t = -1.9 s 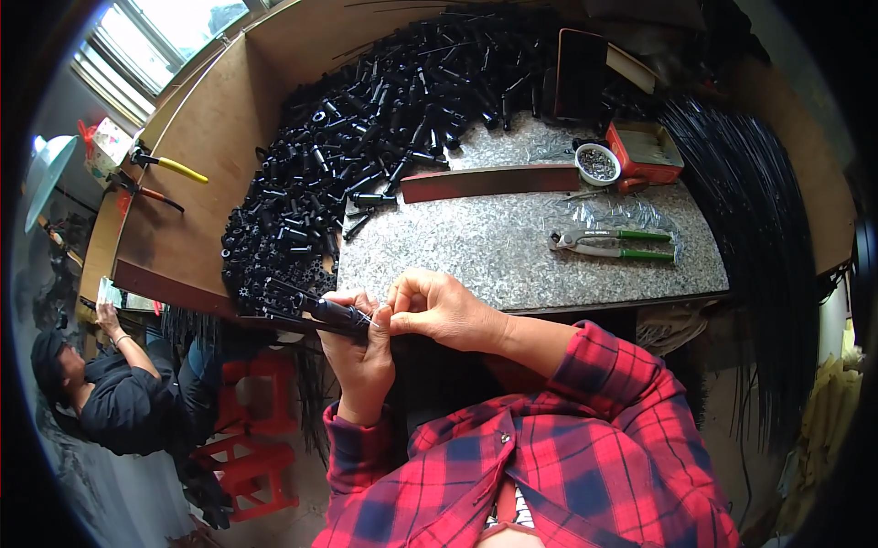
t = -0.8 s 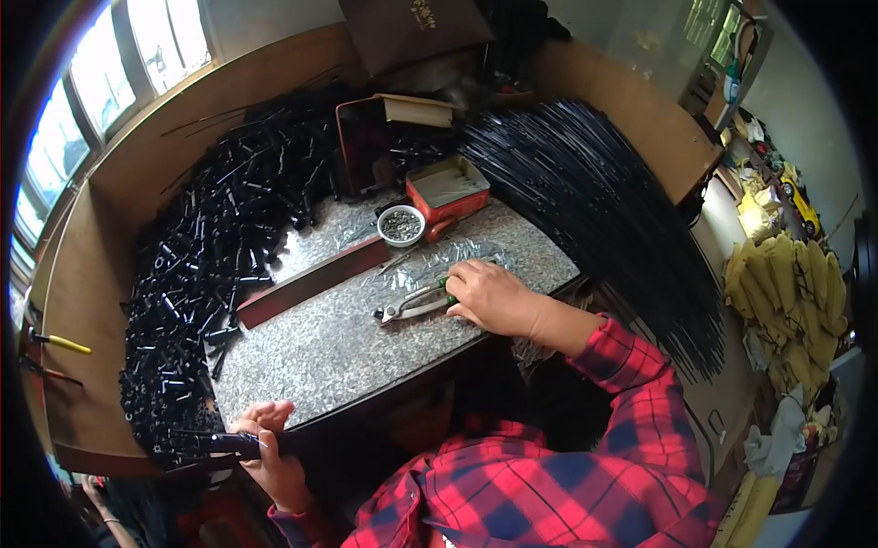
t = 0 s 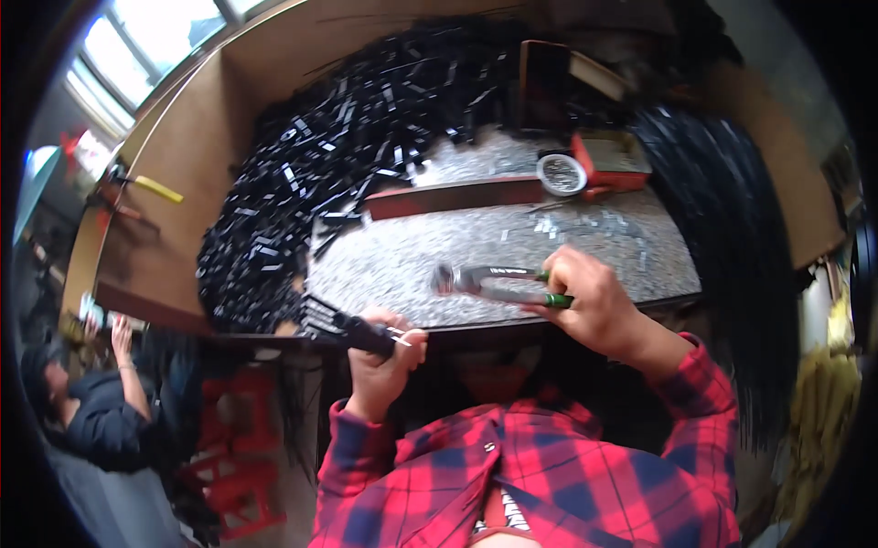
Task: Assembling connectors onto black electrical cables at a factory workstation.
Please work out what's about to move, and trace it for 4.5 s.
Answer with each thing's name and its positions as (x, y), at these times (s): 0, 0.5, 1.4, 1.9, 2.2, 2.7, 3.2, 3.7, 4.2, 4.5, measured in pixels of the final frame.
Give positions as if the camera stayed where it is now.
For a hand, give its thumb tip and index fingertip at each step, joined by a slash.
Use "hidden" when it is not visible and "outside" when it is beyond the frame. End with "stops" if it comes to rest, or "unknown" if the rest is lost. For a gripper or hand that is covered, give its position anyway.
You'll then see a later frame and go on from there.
bundle of black rods with plastic connector: (357, 332) (362, 338) (373, 342) (382, 344) (367, 330) (373, 334) (367, 332) (398, 333) (334, 310) (357, 314)
green-handled pincers: (501, 284) (468, 307) (472, 381) (478, 381) (462, 343) (469, 346) (482, 343) (489, 344) (496, 352) (527, 303)
left hand: (420, 339)/(396, 323) (431, 368)/(382, 306) (417, 391)/(419, 341) (422, 393)/(430, 343) (416, 375)/(413, 314) (430, 379)/(401, 307) (416, 386)/(403, 313) (460, 364)/(415, 329) (386, 326)/(383, 303) (372, 321)/(388, 330)
right hand: (533, 309)/(548, 291) (500, 304)/(514, 287) (503, 407)/(501, 400) (511, 398)/(515, 401) (503, 370)/(492, 341) (503, 370)/(515, 358) (528, 348)/(535, 322) (535, 344)/(551, 322) (501, 372)/(524, 337) (516, 352)/(542, 309)

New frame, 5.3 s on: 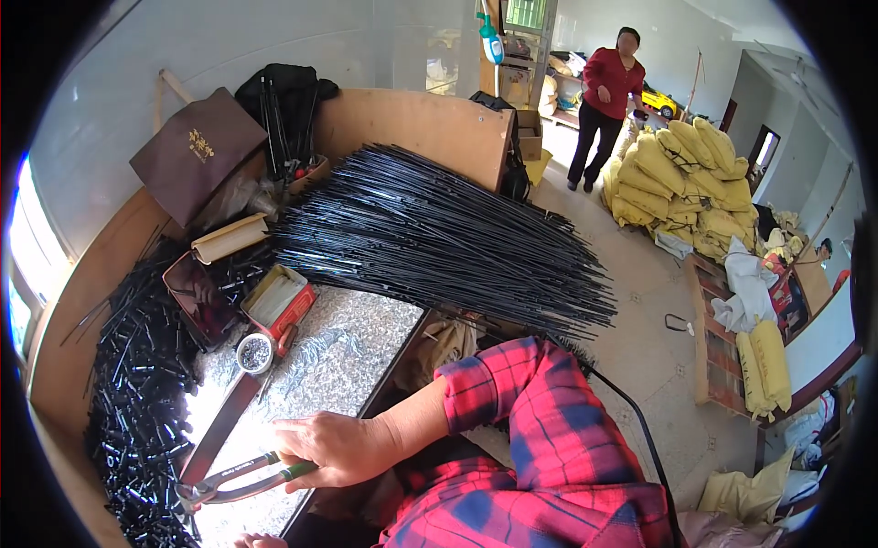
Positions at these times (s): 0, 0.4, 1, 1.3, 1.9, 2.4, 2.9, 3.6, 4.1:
bundle of black rods with plastic connector: outside outside (253, 547) (255, 545) outside outside outside (266, 547) outside
green-handled pincers: (250, 477) (272, 469) (277, 492) (285, 495) (361, 524) (351, 522) (344, 516) (324, 504) (315, 505)
left hand: (260, 537)/outside (278, 538)/(265, 543) (295, 539)/(269, 533) (294, 534)/(269, 531) outside/(296, 536) outside/(295, 533) outside/(289, 527) (312, 545)/(283, 530) outside/(276, 530)
right hand: (294, 490)/(298, 459) (311, 449)/(298, 437) (288, 465)/(275, 454) (301, 467)/(295, 459) (414, 527)/(397, 521) (375, 514)/(388, 512) (373, 514)/(382, 507) (354, 496)/(324, 500) (336, 506)/(328, 490)

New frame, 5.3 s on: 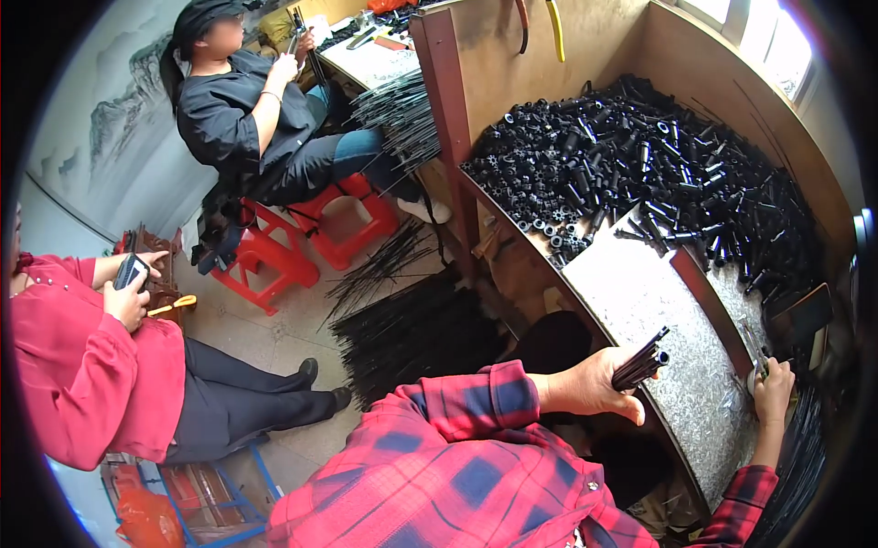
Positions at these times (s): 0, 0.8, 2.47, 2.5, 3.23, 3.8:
bundle of black rods with plastic connector: (638, 366) (649, 366) (647, 367) (646, 367) (610, 342) (571, 347)
green-handled pincers: (761, 367) (763, 367) (697, 402) (696, 403) (668, 374) (622, 365)
left hand: (637, 421)/(655, 377) (650, 420)/(667, 373) (648, 418)/(657, 374) (648, 418)/(656, 372) (624, 404)/(639, 346) (596, 414)/(609, 337)
right hand: (765, 379)/(770, 367) (739, 381)/(736, 377) (650, 393)/(651, 389) (648, 393)/(650, 388) (623, 372)/(627, 368) (591, 376)/(594, 374)

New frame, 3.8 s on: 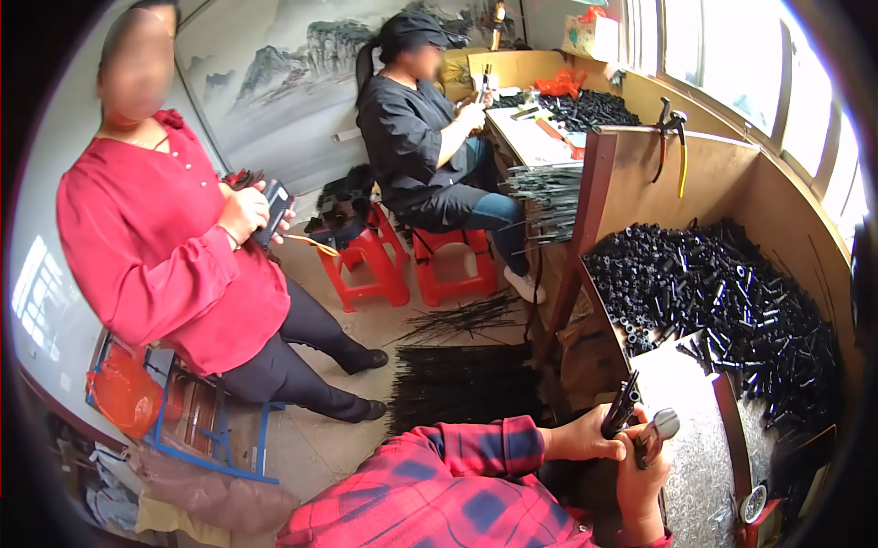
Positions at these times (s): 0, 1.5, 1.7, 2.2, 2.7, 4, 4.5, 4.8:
bundle of black rods with plastic connector: (620, 408) (618, 399) (619, 399) (614, 391) (600, 383) (622, 413) (617, 414) (616, 407)
green-handled pincers: (650, 438) (621, 367) (634, 372) (645, 395) (680, 374) (745, 390) (753, 397) (774, 389)
left hand: (623, 459)/(648, 416) (620, 447)/(641, 403) (620, 446)/(641, 405) (614, 442)/(642, 401) (610, 439)/(632, 401) (629, 466)/(643, 439) (625, 473)/(637, 438) (619, 468)/(637, 431)
right hand: (625, 441)/(627, 439) (623, 426)/(620, 427) (625, 428)/(622, 430) (619, 426)/(622, 424) (615, 450)/(644, 403) (658, 501)/(678, 458) (654, 507)/(675, 459) (663, 507)/(677, 461)

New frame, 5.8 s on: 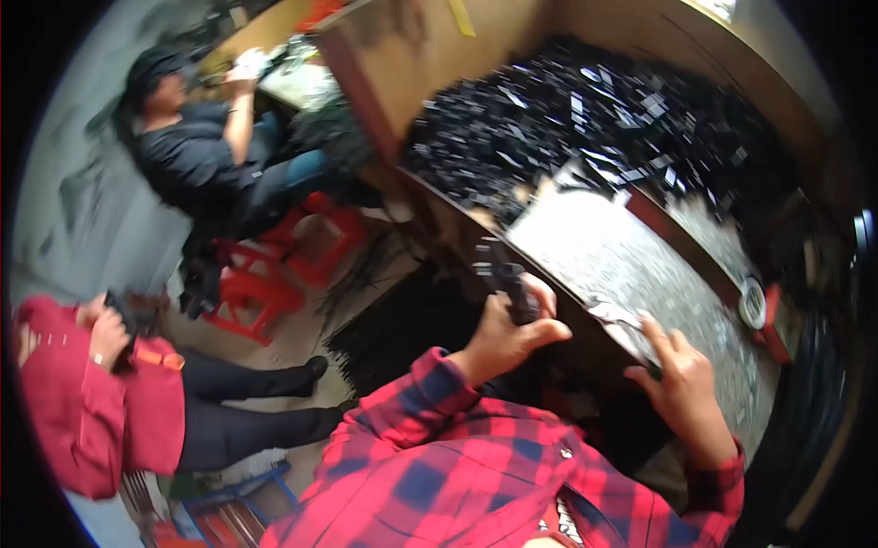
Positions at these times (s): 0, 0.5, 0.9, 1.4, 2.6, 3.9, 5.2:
bundle of black rods with plastic connector: (510, 285) (529, 211) (541, 261) (690, 402) (642, 349) (679, 360) (673, 351)
green-handled pincers: (628, 333) (624, 425) (624, 425) (624, 425) (624, 425) (624, 425) hidden
left hand: (574, 332)/(558, 312) (595, 255)/(566, 281) (490, 177)/(521, 237) (608, 357)/(610, 418) (703, 303)/(691, 287) (724, 342)/(716, 324) (716, 344)/(705, 318)
right hand: (642, 378)/(657, 320) (589, 414)/(589, 383) (624, 409)/(617, 347) (750, 406)/(734, 397) (580, 384)/(596, 388) (731, 352)/(695, 313) (717, 341)/(694, 307)

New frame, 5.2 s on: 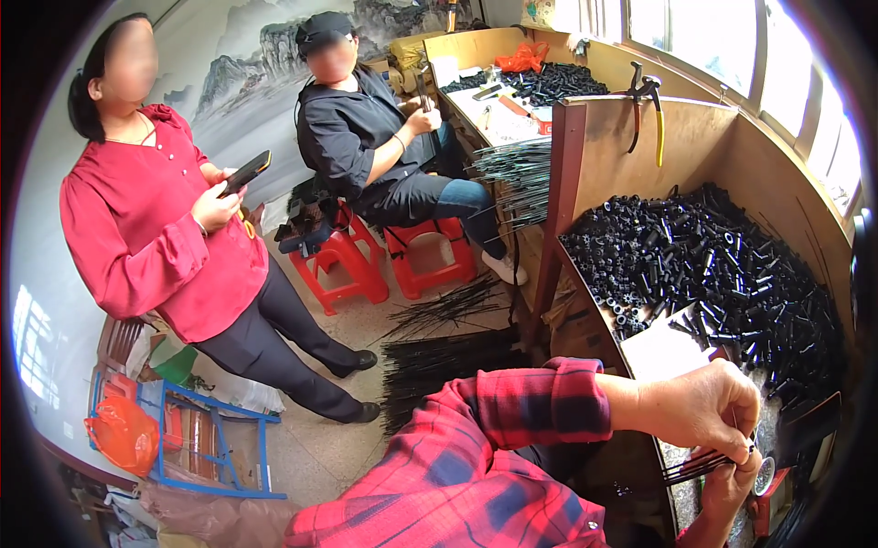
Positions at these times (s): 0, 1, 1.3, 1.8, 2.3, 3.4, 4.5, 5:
bundle of black rods with plastic connector: (700, 464) (706, 452) (706, 451) (703, 452) (703, 454) (707, 478) (689, 486) (695, 493)
left hand: (735, 458)/(733, 440) (742, 437)/(738, 427) (741, 435)/(737, 425) (747, 431)/(738, 422) (747, 435)/(738, 426) (753, 467)/(752, 455) (637, 329)/(641, 321) (637, 305)/(631, 296)
right hand: (731, 468)/(722, 443) (732, 449)/(715, 429) (726, 445)/(718, 428) (727, 446)/(720, 428) (729, 445)/(720, 427) (738, 471)/(744, 459) (673, 481)/(691, 483) (684, 486)/(699, 493)

